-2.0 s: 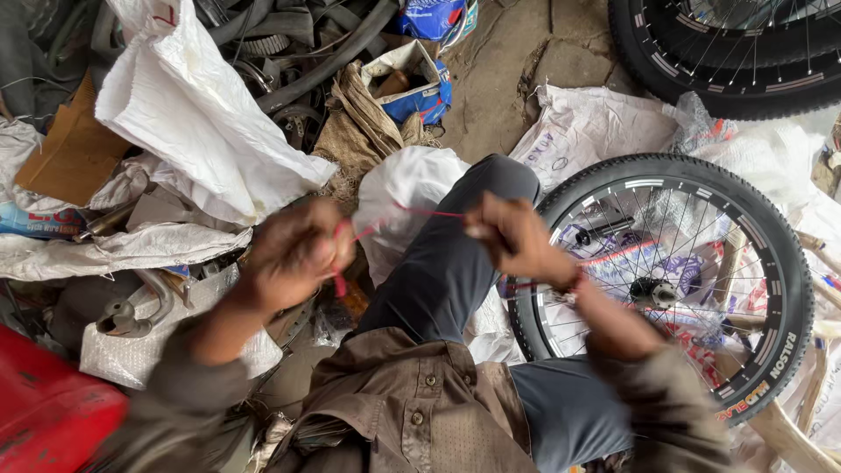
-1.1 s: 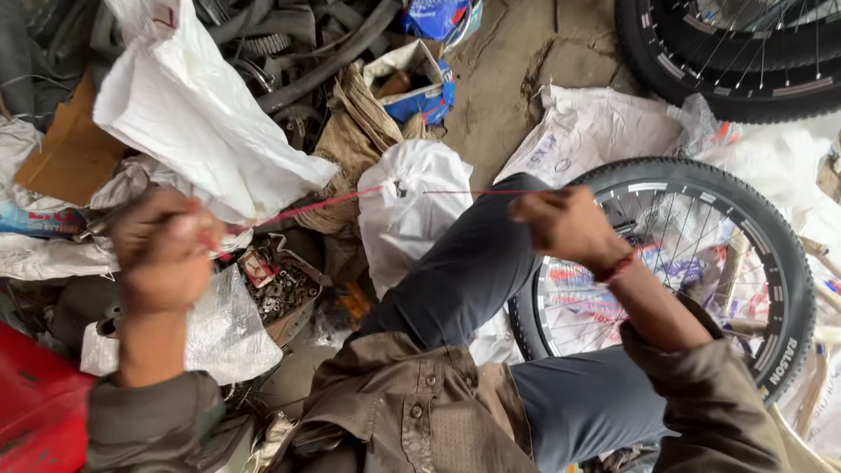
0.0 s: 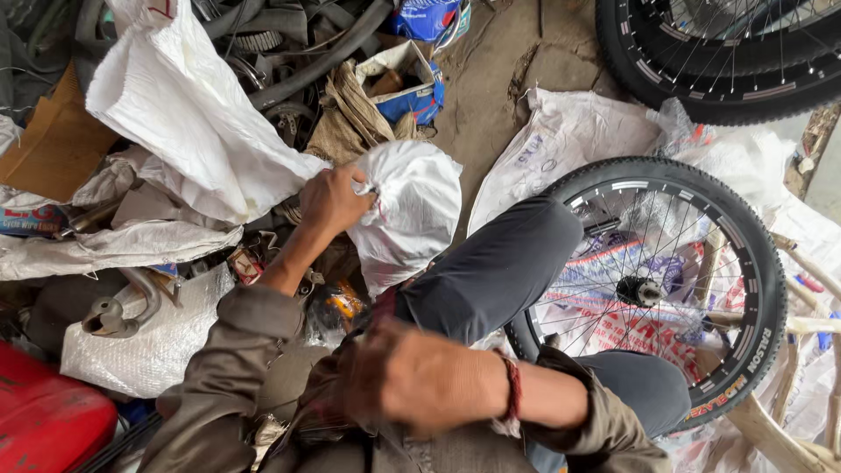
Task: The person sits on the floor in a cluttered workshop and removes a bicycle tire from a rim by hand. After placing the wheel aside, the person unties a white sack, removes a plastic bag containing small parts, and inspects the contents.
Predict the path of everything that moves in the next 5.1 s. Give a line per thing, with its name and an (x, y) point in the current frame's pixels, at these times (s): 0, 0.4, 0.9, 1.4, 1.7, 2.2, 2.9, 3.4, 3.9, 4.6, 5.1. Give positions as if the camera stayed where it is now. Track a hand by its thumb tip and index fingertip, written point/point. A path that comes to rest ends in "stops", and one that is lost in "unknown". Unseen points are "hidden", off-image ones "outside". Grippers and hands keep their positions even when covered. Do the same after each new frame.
small white woven sack: (405, 210) (397, 232) (403, 234) (404, 215) (401, 218) (412, 213) (404, 229) (436, 214) (445, 208) (444, 194) (430, 225)
left hand: (372, 196)/(361, 183) (368, 185)/(366, 181) (365, 198)/(366, 196) (324, 233)/(320, 240) (319, 218)/(325, 212) (371, 234)/(359, 237) (392, 219)/(365, 180) (391, 158)/(378, 170) (430, 181)/(430, 173) (479, 272)/(485, 255) (378, 318)/(374, 313)
right hand: (405, 414)/(374, 397) (397, 178)/(394, 166) (403, 164)/(397, 139) (478, 126)/(471, 127) (471, 154)/(461, 156) (479, 156)/(445, 133) (450, 198)/(449, 174) (531, 217)/(532, 176) (487, 251)/(486, 197) (519, 215)/(544, 160) (494, 224)/(494, 196)

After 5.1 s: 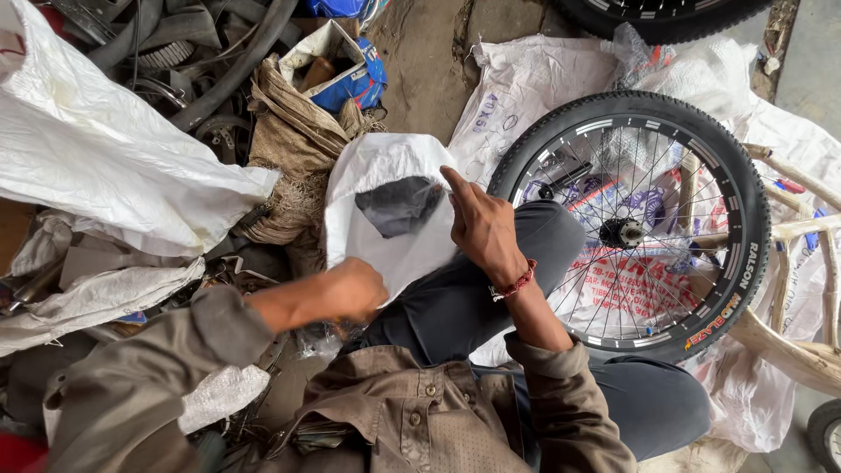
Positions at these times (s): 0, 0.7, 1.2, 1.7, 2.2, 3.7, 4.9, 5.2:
small white woven sack: (392, 210) (396, 215) (390, 209) (403, 203) (403, 204) (399, 208) (383, 231) (377, 232)
left hand: (364, 314)/(359, 309) (408, 206)/(417, 192) (335, 265)/(340, 255) (421, 182)/(422, 128) (431, 193)/(443, 150) (404, 189)/(414, 165) (379, 213)/(386, 203) (379, 235)/(383, 230)
right hand: (454, 196)/(446, 167) (481, 205)/(481, 170) (458, 213)/(450, 180) (472, 203)/(473, 165) (473, 202)/(476, 165) (458, 206)/(458, 163) (447, 205)/(444, 161) (426, 188)/(428, 159)

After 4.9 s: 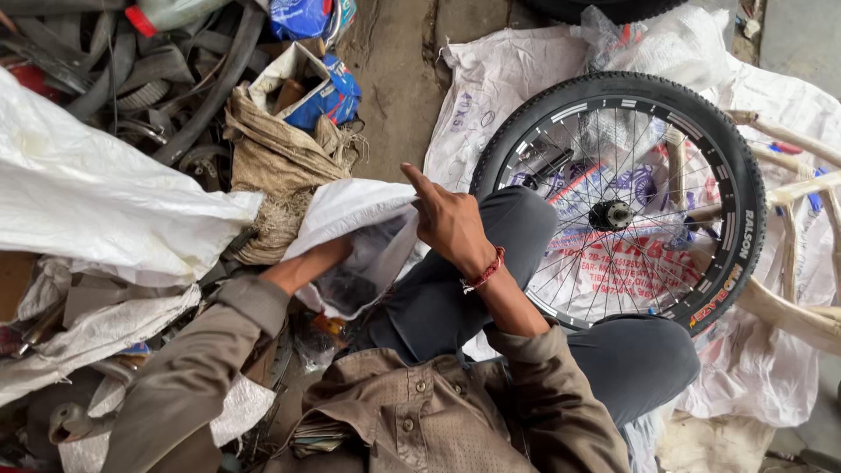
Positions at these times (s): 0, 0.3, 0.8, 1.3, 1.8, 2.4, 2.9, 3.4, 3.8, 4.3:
small white woven sack: (357, 236) (354, 239) (355, 246) (341, 253) (325, 260) (362, 236) (356, 237) stops
large clear plastic bag: hidden hidden (344, 240) (322, 226) (488, 200) (643, 294) (673, 304) (677, 305) (683, 310) (678, 303)
left hand: (361, 221)/(367, 211) (365, 243)/(369, 237) (319, 229)/(298, 230) (249, 193)/(263, 195) (339, 203)/(372, 163) (314, 269)/(291, 226) (264, 200)/(260, 138) (359, 313)/(349, 306) (373, 305)/(373, 301) (368, 286)/(367, 302)
right hand: (422, 204)/(410, 162) (399, 191)/(396, 162) (413, 184)/(414, 156) (396, 204)/(380, 179) (546, 222)/(521, 186) (661, 340)/(644, 285) (694, 353)/(679, 293) (695, 352)/(682, 293) (697, 356)/(686, 298) (698, 348)/(693, 290)

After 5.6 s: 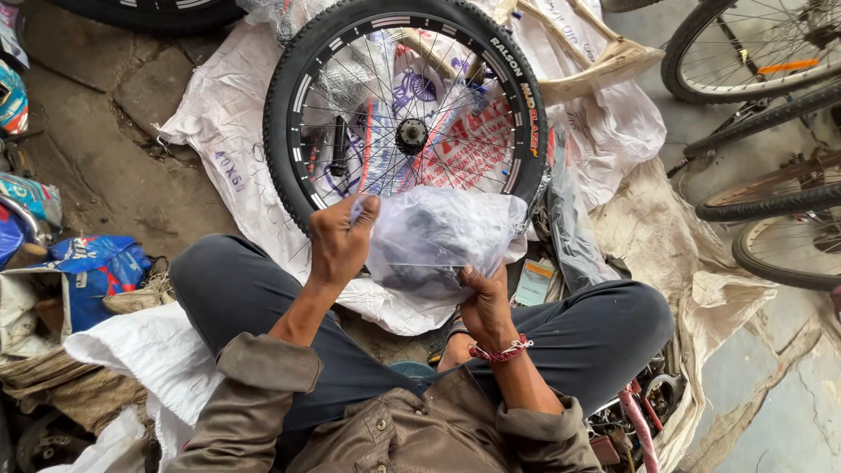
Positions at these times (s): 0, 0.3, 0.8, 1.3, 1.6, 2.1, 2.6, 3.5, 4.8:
large clear plastic bag: (440, 239) (433, 242) (430, 230) (443, 205) (430, 204) (413, 207) (414, 203) (407, 233) (423, 213)
left hand: (377, 200)/(371, 220) (374, 205)/(382, 230) (382, 187)/(393, 195) (377, 189)/(358, 188) (343, 175)/(339, 171) (295, 168)/(274, 148) (318, 188)/(298, 180) (320, 192)/(304, 186) (347, 250)/(337, 217)
right hand: (463, 268)/(471, 238) (497, 232)/(461, 220) (494, 234)/(447, 208) (463, 230)/(461, 206) (457, 225)/(465, 204) (462, 215)/(465, 200) (469, 216)/(470, 205) (455, 223)/(456, 208) (471, 219)/(475, 204)

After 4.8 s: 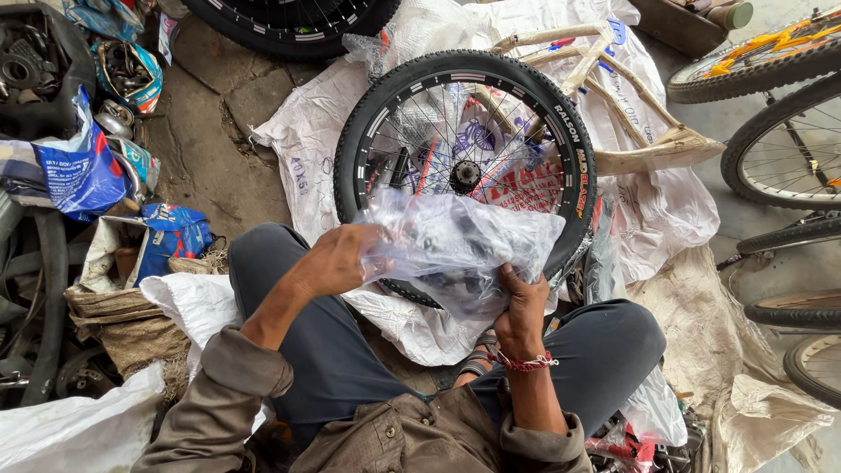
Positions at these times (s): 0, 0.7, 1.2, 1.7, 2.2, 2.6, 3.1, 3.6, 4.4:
large clear plastic bag: (463, 250) (432, 265) (430, 277) (435, 259) (422, 239) (444, 223) (594, 172) (508, 184) (288, 144)
plastic-wrapped bundle of dark parts: (460, 250) (452, 258) (450, 276) (445, 268) (409, 246) (407, 236) (395, 221) (320, 183) (407, 230)
left hand: (386, 267)/(384, 236) (419, 272)/(416, 232) (409, 322)/(428, 291) (421, 274)/(428, 228) (410, 276)/(405, 226) (390, 249)/(413, 224) (391, 261)/(373, 201) (311, 229)/(311, 196) (394, 268)/(391, 208)
right hand: (506, 265)/(513, 252) (486, 282)/(494, 261) (482, 282)/(495, 248) (524, 221)/(517, 230) (540, 215)/(537, 208) (559, 212)/(549, 218) (682, 200)/(667, 200) (563, 168)/(563, 159) (455, 220)/(441, 206)

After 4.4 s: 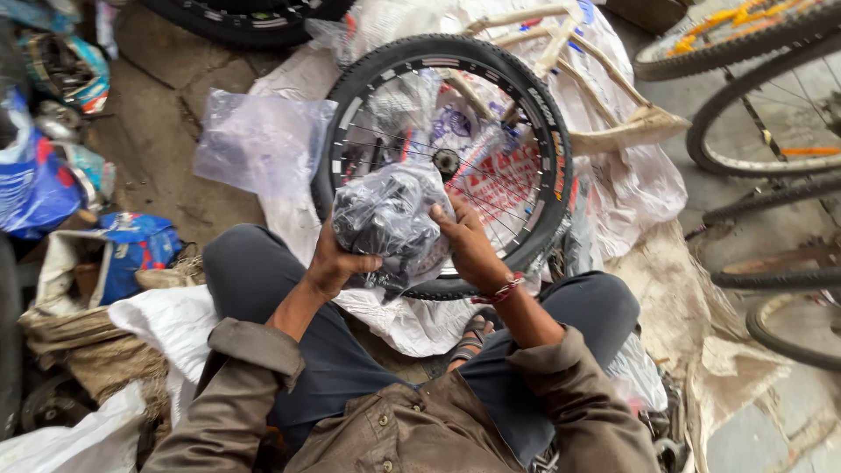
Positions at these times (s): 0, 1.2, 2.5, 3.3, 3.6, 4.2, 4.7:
plastic-wrapped bundle of dark parts: (388, 223) (404, 256) (281, 204) (294, 200) (294, 203) (324, 206) (343, 211)
plastic-wrapped brake discs: (423, 223) (466, 225) (398, 291) (407, 267) (408, 267) stops
left hand: (377, 264)/(370, 202) (388, 280)/(390, 207) (286, 240)/(267, 188) (298, 240)/(274, 184) (300, 240)/(277, 186) (324, 247)/(294, 179) (340, 255)/(310, 178)
right hand: (435, 211)/(420, 197) (491, 204)/(478, 200) (416, 291)/(411, 274) (418, 290)/(411, 285) (431, 307)/(412, 290) (454, 193)/(437, 196) (417, 235)/(406, 216)

